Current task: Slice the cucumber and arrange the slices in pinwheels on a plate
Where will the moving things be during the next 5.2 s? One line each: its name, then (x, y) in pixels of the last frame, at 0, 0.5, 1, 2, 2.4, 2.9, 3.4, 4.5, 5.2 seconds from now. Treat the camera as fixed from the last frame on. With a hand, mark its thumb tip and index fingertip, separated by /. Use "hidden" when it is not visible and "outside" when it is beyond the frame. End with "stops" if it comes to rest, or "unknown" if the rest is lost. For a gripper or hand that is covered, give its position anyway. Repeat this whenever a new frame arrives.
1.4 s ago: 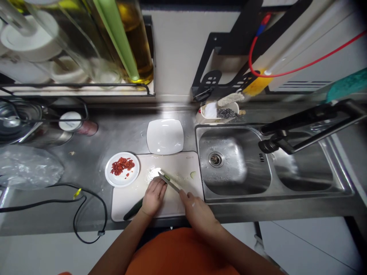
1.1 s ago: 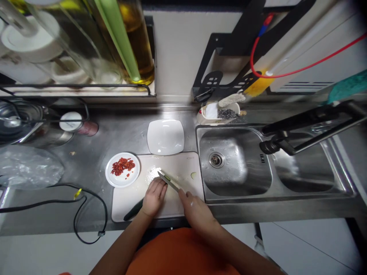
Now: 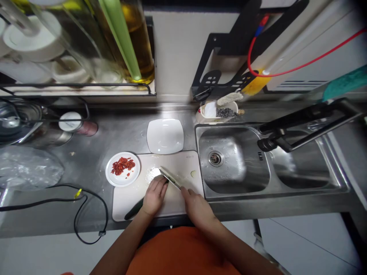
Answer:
right hand: (190, 198)/(181, 190) (193, 203)/(184, 196) (192, 200)/(183, 194) (184, 192)/(176, 188) (188, 193)/(180, 188) (192, 203)/(183, 195) (191, 202)/(183, 195) (187, 195)/(179, 192) (184, 190)/(179, 187)

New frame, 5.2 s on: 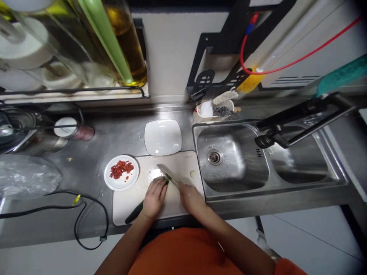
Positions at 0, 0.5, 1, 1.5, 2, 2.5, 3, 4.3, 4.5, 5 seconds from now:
kitchen knife: (171, 178) (173, 186) (173, 187) (173, 186) (172, 185) (170, 183) (168, 180) (174, 187) (173, 187) (171, 184)
right hand: (184, 190)/(178, 188) (190, 201)/(182, 196) (190, 202)/(182, 197) (190, 201)/(182, 197) (189, 200)/(181, 195) (187, 196)/(179, 193) (182, 192)/(176, 190) (191, 202)/(183, 198) (191, 201)/(183, 198) (188, 198)/(180, 195)

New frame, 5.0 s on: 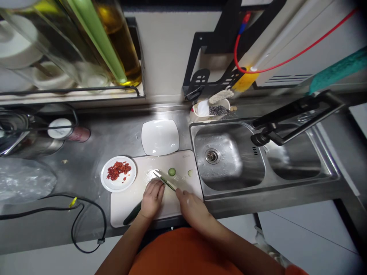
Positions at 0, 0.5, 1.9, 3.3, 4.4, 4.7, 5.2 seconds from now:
kitchen knife: (169, 184) (167, 182) (174, 176) (173, 189) (172, 186) (171, 184) (168, 182)
right hand: (186, 198)/(178, 194) (182, 194)/(175, 191) (185, 187)/(183, 181) (190, 205)/(181, 198) (189, 201)/(181, 197) (188, 199)/(179, 195) (182, 194)/(176, 192)

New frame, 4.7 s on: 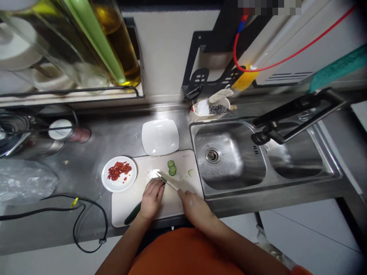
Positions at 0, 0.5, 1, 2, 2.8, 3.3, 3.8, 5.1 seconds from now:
kitchen knife: (171, 184) (168, 182) (174, 188) (174, 189) (168, 180) (170, 181) (173, 184) (189, 167)
long dark green cucumber: (142, 204) (142, 204) (142, 206) (142, 205) (142, 203) (144, 205) (111, 224) (111, 226)
left hand: (163, 187)/(165, 182) (162, 186)/(165, 182) (163, 187)/(165, 182) (163, 187)/(165, 183) (162, 187)/(165, 182) (160, 192)/(161, 182) (128, 209)/(128, 196) (167, 175)/(166, 169)
right hand: (188, 198)/(180, 195) (183, 194)/(177, 192) (191, 202)/(183, 198) (191, 203)/(183, 199) (181, 193)/(175, 191) (183, 194)/(176, 189) (188, 197)/(180, 192) (197, 188)/(193, 174)

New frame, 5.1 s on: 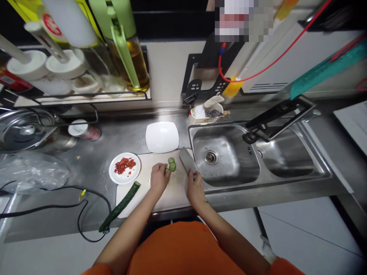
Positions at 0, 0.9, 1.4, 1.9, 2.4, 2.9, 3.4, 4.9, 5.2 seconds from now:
kitchen knife: (188, 163) (191, 163) (175, 188) (171, 188) (169, 188) (172, 191) (178, 194) (172, 187) (172, 187)
round cucumber slice: (167, 169) (166, 172) (158, 177) (157, 175) (157, 176) (157, 176) hidden (147, 167) (147, 167)
left hand: (168, 170)/(168, 165) (164, 174)/(162, 176) (154, 177)/(156, 172) (152, 177)/(155, 174) (152, 177)/(156, 176) (153, 177)/(156, 177) (148, 168)/(149, 163) (158, 179)/(159, 174) (157, 180)/(159, 174)
right hand: (195, 182)/(191, 170) (195, 181)/(194, 170) (186, 197)/(182, 197) (184, 202)/(178, 199) (183, 201)/(177, 199) (189, 205)/(182, 202) (195, 208)/(188, 206) (186, 202)/(180, 197) (186, 201)/(180, 198)

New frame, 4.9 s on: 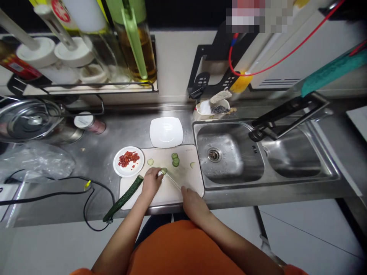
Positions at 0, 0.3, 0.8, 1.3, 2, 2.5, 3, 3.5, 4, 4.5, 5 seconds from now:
kitchen knife: (175, 182) (175, 182) (179, 186) (183, 190) (183, 189) (183, 188) (181, 186) (176, 181) (175, 180) (180, 186) (181, 187)
round cucumber slice: (164, 171) (164, 171) (166, 173) (167, 174) (150, 162) (150, 162) (150, 162) (150, 162) (150, 162) (150, 162) hidden
round cucumber slice: (174, 156) (174, 156) (174, 156) (174, 156) (174, 156) (175, 157) (165, 170) (164, 169) (164, 169) (165, 169) (151, 163)
left hand: (161, 174)/(162, 169) (160, 174)/(162, 169) (161, 173)/(162, 171) (164, 173)/(164, 174) (170, 162)/(169, 158) (171, 163)/(171, 163) (163, 172)/(164, 167) (163, 172)/(164, 168) (164, 172)/(164, 168) (163, 172)/(163, 169) (148, 161)/(149, 162)
right hand: (189, 197)/(183, 192) (188, 196)/(183, 193) (192, 200)/(186, 196) (200, 205)/(192, 203) (200, 204)/(193, 202) (201, 204)/(193, 201) (198, 204)/(190, 199) (189, 197)/(181, 188) (188, 197)/(180, 189) (196, 204)/(187, 196) (197, 206)/(188, 198)

